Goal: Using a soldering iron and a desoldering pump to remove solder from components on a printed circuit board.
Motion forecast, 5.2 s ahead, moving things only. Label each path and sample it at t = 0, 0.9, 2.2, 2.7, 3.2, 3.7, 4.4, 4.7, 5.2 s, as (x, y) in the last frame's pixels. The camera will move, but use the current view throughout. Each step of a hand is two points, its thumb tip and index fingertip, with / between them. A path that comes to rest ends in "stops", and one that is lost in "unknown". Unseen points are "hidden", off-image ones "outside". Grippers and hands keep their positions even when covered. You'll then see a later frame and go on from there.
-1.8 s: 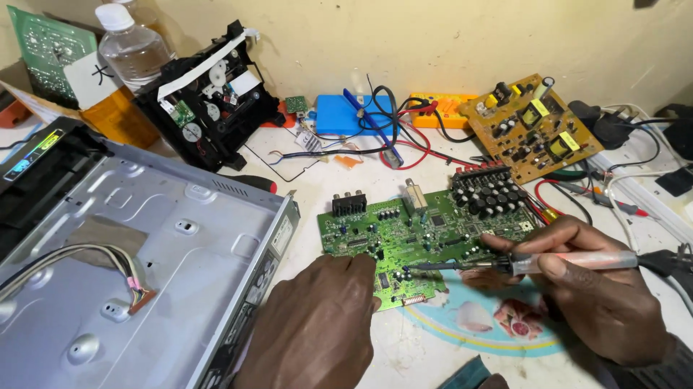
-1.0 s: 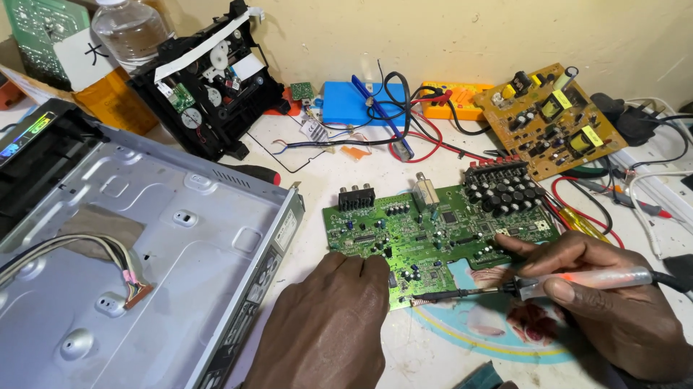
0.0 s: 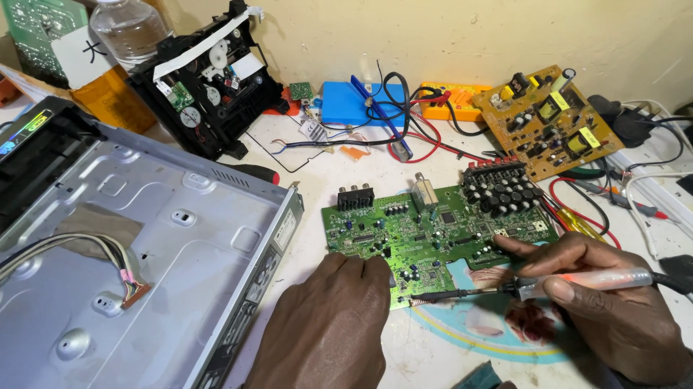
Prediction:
soldering iron with clear handle: (536, 286) (536, 286) (607, 263) (601, 280) (545, 271) (518, 280) (516, 280) stops
large green circuit board: (439, 236) (439, 235) (480, 270) (489, 272) (476, 268) (462, 264) stops
left hand: (343, 321)/(369, 306) (346, 322)/(371, 305) (391, 293)/(384, 292) (395, 287)/(389, 295) (384, 299)/(381, 302) (376, 304)/(389, 283) stops
right hand: (554, 285)/(529, 277) (556, 283)/(532, 280) (648, 251)/(625, 250) (622, 295)/(603, 271) (547, 283)/(541, 264) (517, 296)/(506, 268) stops

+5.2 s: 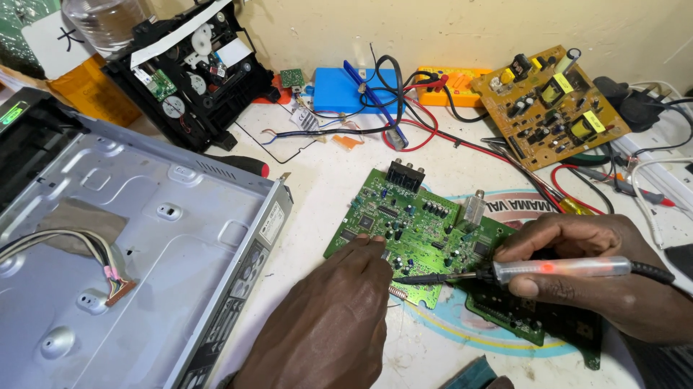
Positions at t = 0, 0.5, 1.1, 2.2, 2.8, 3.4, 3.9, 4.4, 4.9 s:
soldering iron with clear handle: (512, 270) (512, 273) (521, 270) (555, 265) (552, 308) (575, 280) (568, 307) (567, 308) (563, 321)
large green circuit board: (459, 255) (459, 256) (460, 255) (467, 272) (492, 245) (479, 240) stops
left hand: (369, 306)/(387, 277) (373, 308)/(389, 265) (375, 307)/(389, 270) (397, 276)/(370, 294) (481, 336)/(475, 336) (406, 288)/(393, 294) (406, 279)/(400, 286) (406, 279)/(400, 285) (402, 284)/(400, 284)
right hand: (512, 285)/(504, 260) (515, 294)/(504, 264) (525, 283)/(513, 258) (514, 311)/(503, 250) (504, 333)/(502, 280) (581, 278)/(558, 259) (554, 296)/(567, 303) (546, 304)/(559, 305) (552, 325)/(550, 311)

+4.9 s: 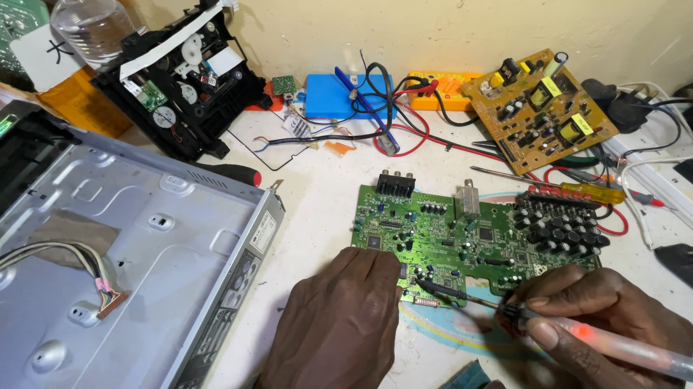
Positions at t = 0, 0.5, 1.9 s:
soldering iron with clear handle: (550, 322) (555, 324) (653, 252)
large green circuit board: (472, 241) (474, 242) (449, 262)
left hand: (392, 289)/(390, 288) (392, 285)/(390, 292) (360, 284)/(358, 286)
right hand: (539, 326)/(537, 313) (543, 329)/(543, 315) (662, 251)/(665, 246)

